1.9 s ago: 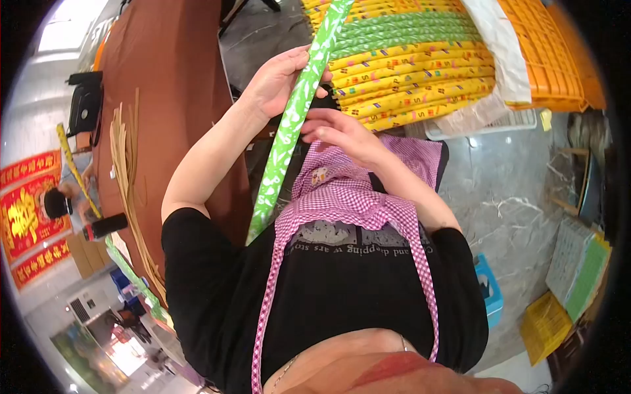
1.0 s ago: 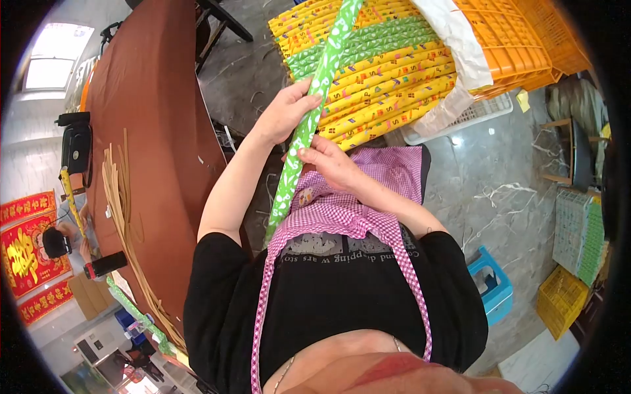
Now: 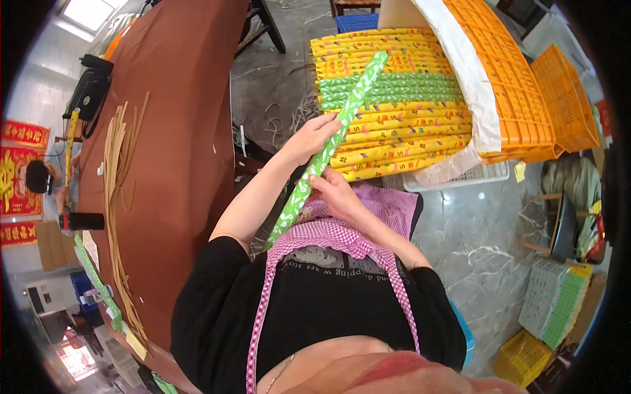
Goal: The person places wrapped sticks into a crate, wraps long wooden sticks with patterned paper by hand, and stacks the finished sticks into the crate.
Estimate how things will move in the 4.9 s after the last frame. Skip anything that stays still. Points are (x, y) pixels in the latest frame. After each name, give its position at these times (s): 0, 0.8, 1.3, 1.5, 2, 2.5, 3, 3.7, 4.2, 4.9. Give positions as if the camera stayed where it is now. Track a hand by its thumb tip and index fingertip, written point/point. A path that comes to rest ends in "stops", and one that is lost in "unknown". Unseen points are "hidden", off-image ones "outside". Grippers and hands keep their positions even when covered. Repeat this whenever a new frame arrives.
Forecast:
green patterned paper-wrapped stick: (332, 141) (322, 174) (330, 142) (318, 144) (318, 144) (316, 145) (326, 149) (328, 155) (335, 148) (362, 124)
left hand: (339, 125)/(346, 115) (324, 105)/(327, 105) (238, 170)/(242, 169) (221, 176)/(234, 178) (235, 190)/(236, 183) (233, 188)/(237, 181) (247, 208)/(249, 204) (259, 214)/(268, 216) (270, 216)/(266, 201) (274, 219)/(274, 207)
right hand: (313, 177)/(306, 175) (353, 143)/(345, 143) (391, 111)/(383, 107) (396, 107)/(387, 103) (401, 110)/(392, 104) (398, 112)/(388, 105) (397, 107)/(387, 100) (378, 116)/(380, 98) (380, 113)/(370, 105) (373, 113)/(364, 110)

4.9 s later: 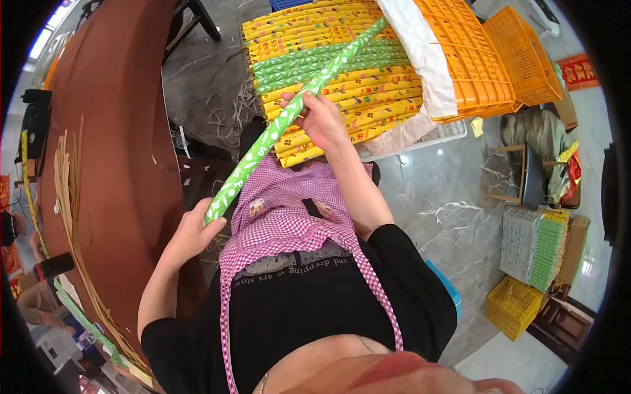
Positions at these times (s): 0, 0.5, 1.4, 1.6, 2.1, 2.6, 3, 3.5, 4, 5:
green patterned paper-wrapped stick: (296, 106) (296, 77) (312, 32) (321, 36) (317, 39) stops
left hand: (222, 224)/(220, 211) (210, 121)/(207, 107) (257, 51)/(256, 45) (269, 54)/(267, 48) (274, 52)/(270, 49) (258, 57)/(258, 54) (266, 126)/(260, 115) (170, 170)/(152, 157) (155, 269)/(139, 270) (152, 264)/(141, 263)
right hand: (308, 92)/(298, 89) (334, 64)/(325, 66) (352, 149)/(351, 147) (352, 161)/(352, 159) (346, 158)/(344, 157) (345, 161)/(344, 160) (326, 152)/(323, 150) (338, 160)/(334, 157) (328, 151)/(324, 148) (317, 162)/(314, 165)

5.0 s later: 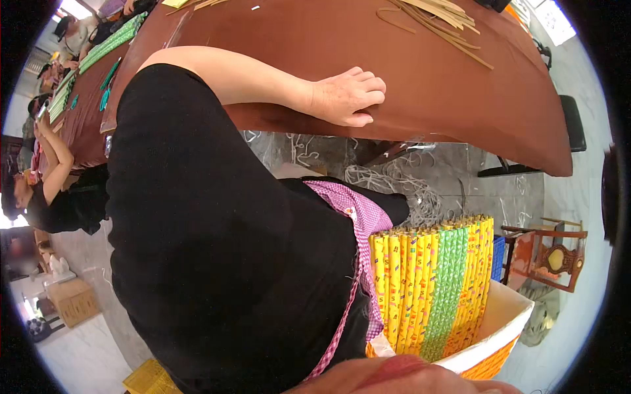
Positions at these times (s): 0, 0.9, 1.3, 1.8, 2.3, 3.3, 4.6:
left hand: (367, 116)/(373, 103) (373, 120)/(400, 115) (374, 115)/(401, 111) (373, 109)/(398, 103) (356, 113)/(392, 102) (353, 115)/(381, 107) (353, 123)/(384, 101)
right hand: (372, 271)/(369, 266) (357, 290)/(358, 288) (383, 289)/(382, 284) (438, 264)/(432, 259) (434, 301)/(429, 293) (402, 274)/(394, 276) (356, 276)/(351, 269)

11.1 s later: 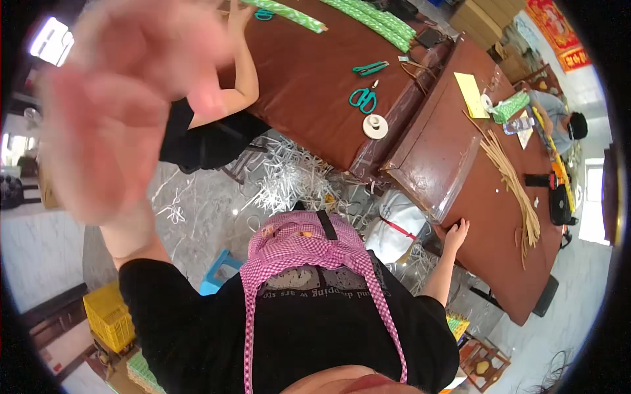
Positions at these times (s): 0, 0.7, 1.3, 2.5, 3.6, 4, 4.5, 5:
green patterned paper-wrapped stick: (367, 21) (367, 21) (367, 21) outside (332, 11) (345, 35) (346, 53) (349, 59)
right hand: (457, 225)/(463, 219) (476, 213)/(479, 209) (430, 144)/(430, 137) (399, 43)/(403, 37) (372, 63)/(370, 69) (384, 102)/(369, 105) (374, 111)/(359, 115) (368, 124)/(361, 124)

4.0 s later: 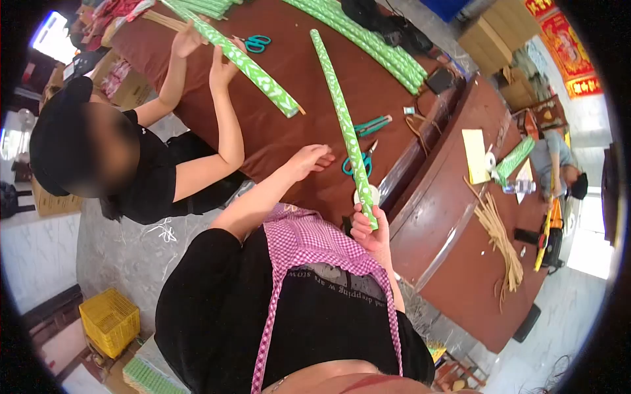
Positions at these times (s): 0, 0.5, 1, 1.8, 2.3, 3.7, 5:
green patterned paper-wrapped stick: (344, 120) (343, 137) (346, 141) (352, 150) (361, 126) (363, 136) (383, 147)
left hand: (326, 147)/(329, 153) (341, 150)/(351, 154) (347, 157)/(351, 160) (350, 162)/(356, 161) (363, 162)/(369, 162) (358, 128)/(370, 119) (390, 175)/(395, 171)
right hand: (377, 206)/(361, 208) (364, 218)/(348, 217) (357, 223)/(350, 219) (367, 223)/(355, 220) (368, 238)/(372, 222) (380, 255)/(388, 242) (415, 229)/(405, 213)

